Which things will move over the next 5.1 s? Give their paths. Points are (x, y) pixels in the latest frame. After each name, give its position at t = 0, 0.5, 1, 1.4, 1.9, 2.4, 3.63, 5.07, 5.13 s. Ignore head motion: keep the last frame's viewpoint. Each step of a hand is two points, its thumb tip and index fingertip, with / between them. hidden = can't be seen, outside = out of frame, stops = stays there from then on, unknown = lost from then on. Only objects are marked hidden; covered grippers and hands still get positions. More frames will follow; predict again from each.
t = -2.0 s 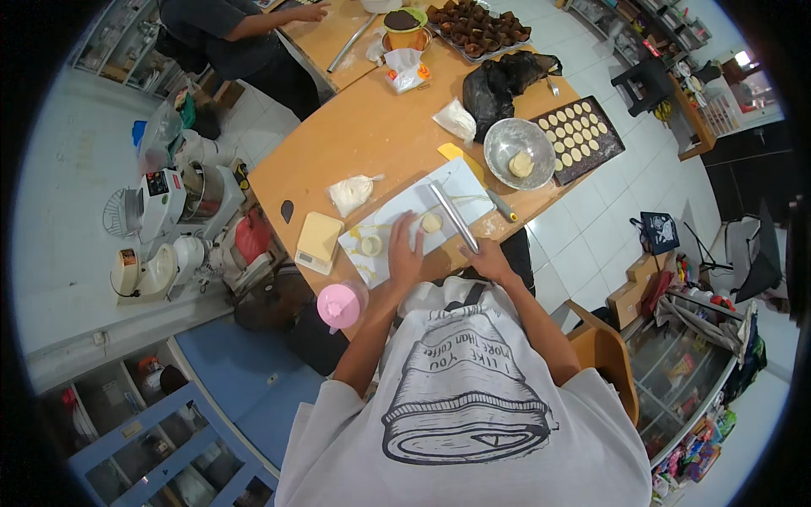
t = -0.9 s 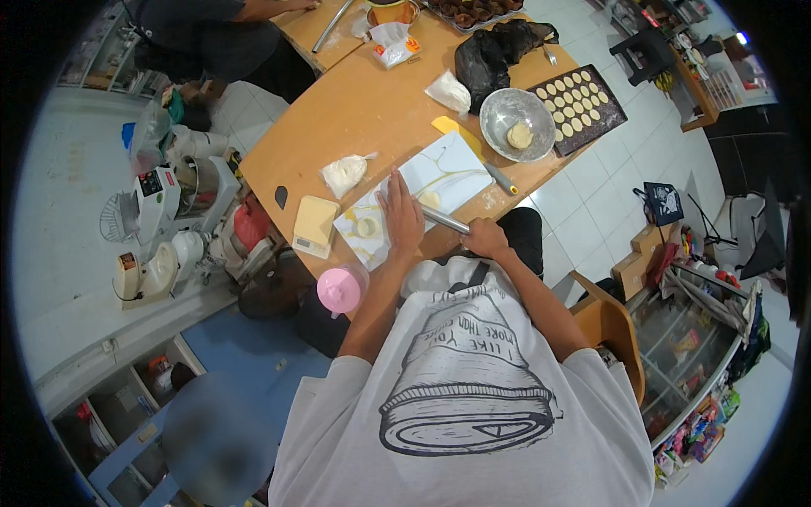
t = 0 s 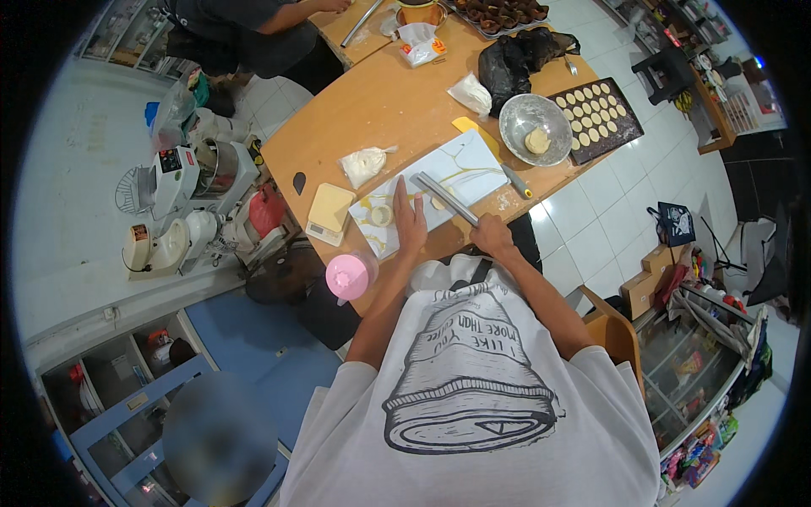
metal rolling pin: (449, 200) (453, 207) (455, 211) (456, 214) (450, 225) (449, 210) (462, 207) (486, 192) (485, 191)
left hand: (415, 193)/(402, 176) (457, 163)/(442, 139) (447, 177)/(430, 154) (439, 190)/(420, 168) (428, 216)/(411, 191) (422, 181)/(409, 161) (479, 152)/(467, 127) (442, 197)/(436, 176) (442, 197)/(437, 175)
right hand: (476, 228)/(484, 227) (478, 226)/(486, 227) (479, 230)/(487, 221) (478, 227)/(485, 219) (476, 236)/(484, 232) (474, 224)/(483, 226) (465, 225)/(480, 223) (477, 209)/(487, 222) (478, 206)/(486, 218)

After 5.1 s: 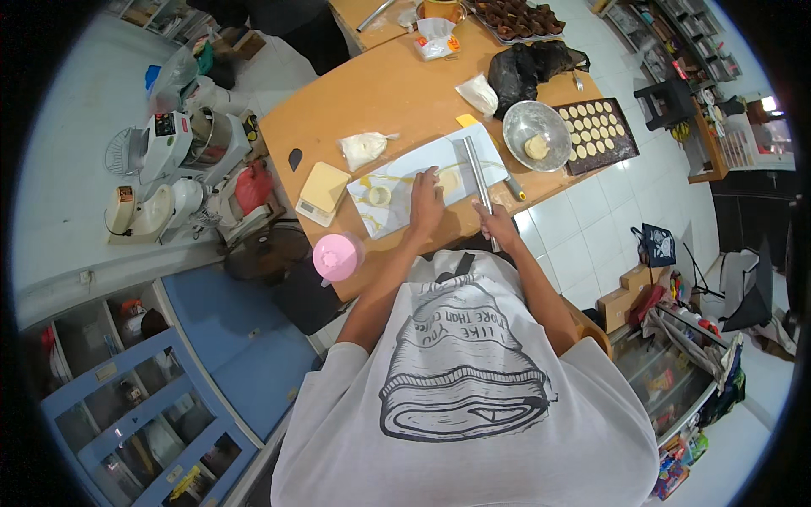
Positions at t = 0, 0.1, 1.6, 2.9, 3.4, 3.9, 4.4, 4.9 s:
metal rolling pin: (482, 188) (480, 186) (479, 184) (449, 192) (455, 195) (477, 182) (436, 193) (445, 198)
piece of pale yellow dough: (447, 181) (446, 180) (420, 172) hidden hidden (422, 172) stops
left hand: (437, 188)/(434, 166) (437, 187)/(435, 165) (430, 205)/(432, 187) (415, 160)/(400, 137) (455, 142)/(445, 115) (425, 185)/(410, 162) (419, 196)/(400, 172) (435, 168)/(423, 145)
right hand: (471, 203)/(478, 217) (472, 200)/(478, 213) (470, 202)/(477, 213) (459, 211)/(470, 215) (452, 215)/(460, 222) (472, 194)/(473, 209) (441, 208)/(458, 219) (444, 201)/(458, 221)

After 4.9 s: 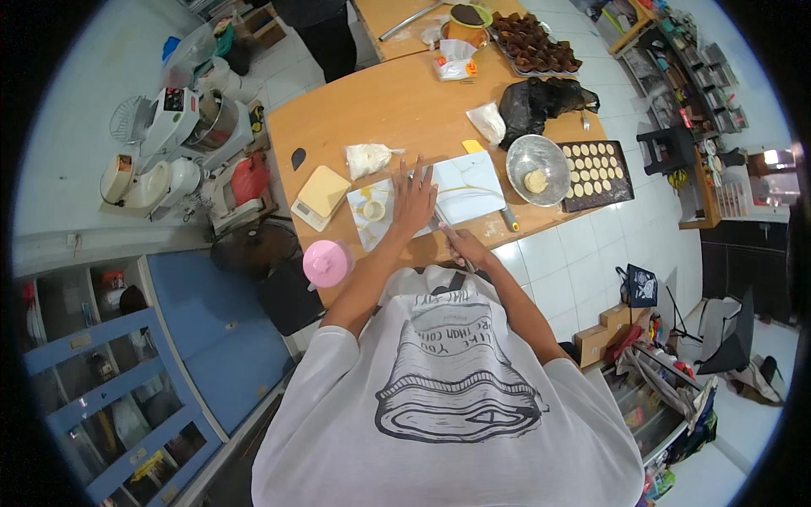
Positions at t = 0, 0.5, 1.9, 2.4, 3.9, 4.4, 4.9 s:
metal rolling pin: (442, 221) (473, 215) (441, 218) (437, 207) (435, 219) (452, 211) (469, 205)
left hand: (437, 190)/(429, 165) (489, 165)/(483, 141) (419, 182)/(397, 165) (395, 178)/(379, 167) (425, 233)/(396, 220) (453, 199)/(430, 178) (485, 178)/(466, 151)
right hand: (441, 224)/(451, 245) (474, 227)/(476, 245) (457, 237)/(468, 235) (452, 239)/(464, 241) (461, 243)/(464, 240) (465, 235)/(467, 237) (474, 234)/(478, 238)

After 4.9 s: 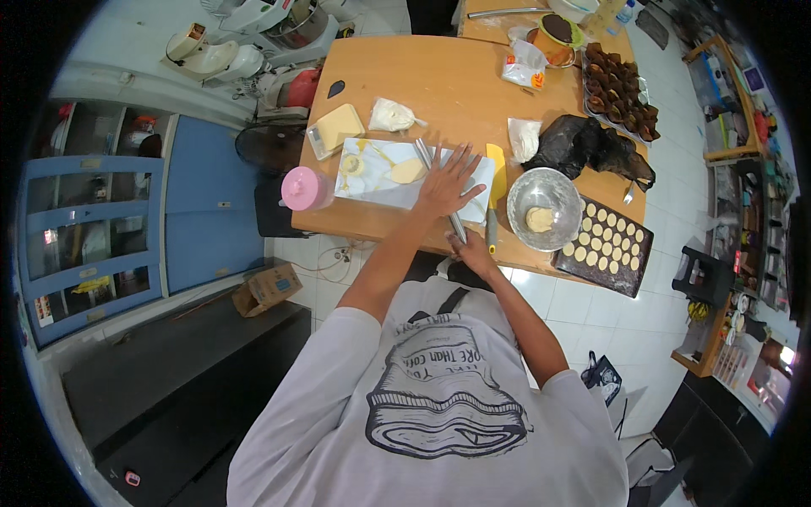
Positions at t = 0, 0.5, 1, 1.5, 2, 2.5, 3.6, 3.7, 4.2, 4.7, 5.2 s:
metal rolling pin: (447, 203) (454, 201) (495, 204) (483, 195) (475, 196) stops
small clear round cutter cup: (352, 165) (352, 165) (352, 165) (352, 165) (352, 165) (374, 158) (401, 167) (401, 167) (407, 170) stops
left hand: (482, 186)/(478, 153) (497, 200)/(495, 168) (456, 211)/(464, 185) (403, 200)/(393, 181) (368, 177)/(358, 157) (386, 179)/(383, 156) (398, 166)/(396, 143) (398, 166)/(396, 143) (400, 168)/(396, 146) (402, 171)/(398, 144) (404, 174)/(402, 143)
right hand: (446, 234)/(452, 240) (455, 230)/(458, 238) (481, 232)/(483, 236) (470, 227)/(481, 219) (493, 229)/(501, 212) (406, 178)/(413, 154) (407, 187)/(423, 169) (407, 186)/(424, 169) (409, 189)/(427, 171) (435, 194)/(469, 181) (433, 180)/(471, 162)

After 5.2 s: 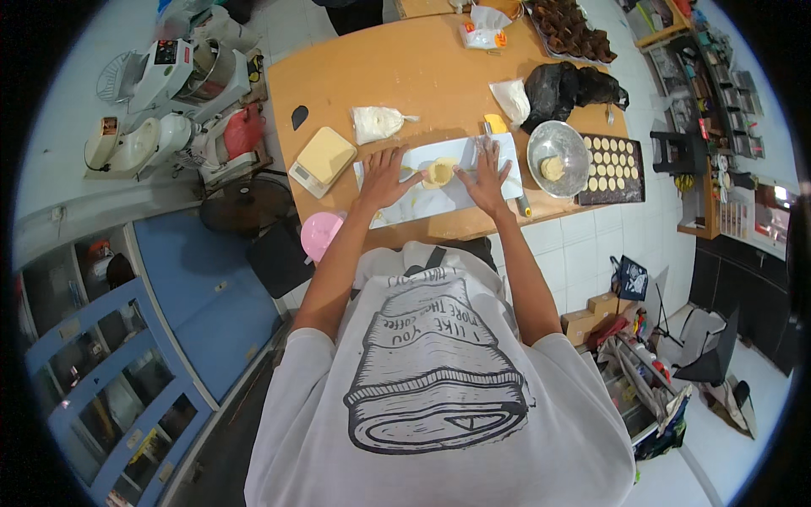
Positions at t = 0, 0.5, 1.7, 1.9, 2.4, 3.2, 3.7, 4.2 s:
left hand: (424, 176)/(404, 145) (426, 181)/(401, 142) (424, 178)/(398, 138) (428, 179)/(393, 140) (431, 184)/(391, 148) (438, 186)/(396, 150) (423, 167)/(398, 147) (427, 166)/(399, 147)

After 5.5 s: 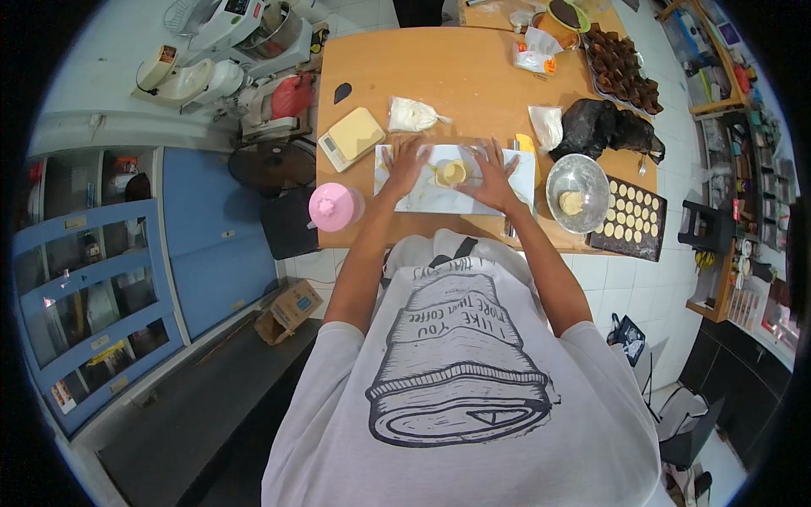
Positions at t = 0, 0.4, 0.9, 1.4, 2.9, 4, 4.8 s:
piece of pale yellow dough: (450, 174) (450, 174) (450, 174) (450, 174) (457, 174) (452, 171) (490, 193)
small clear round cutter cup: (452, 171) (460, 171) (462, 173) (470, 156) (474, 163) (480, 161) (503, 172)
left hand: (441, 159)/(428, 137) (438, 150)/(432, 140) (441, 150)/(436, 141) (441, 151)/(436, 140) (442, 186)/(439, 182) (437, 174)/(435, 171) (477, 194)/(481, 184)
right hand: (457, 188)/(469, 150) (457, 189)/(462, 163) (457, 187)/(464, 162) (466, 169)/(473, 143) (486, 175)/(485, 166) (494, 157)/(493, 146) (491, 206)/(492, 196)

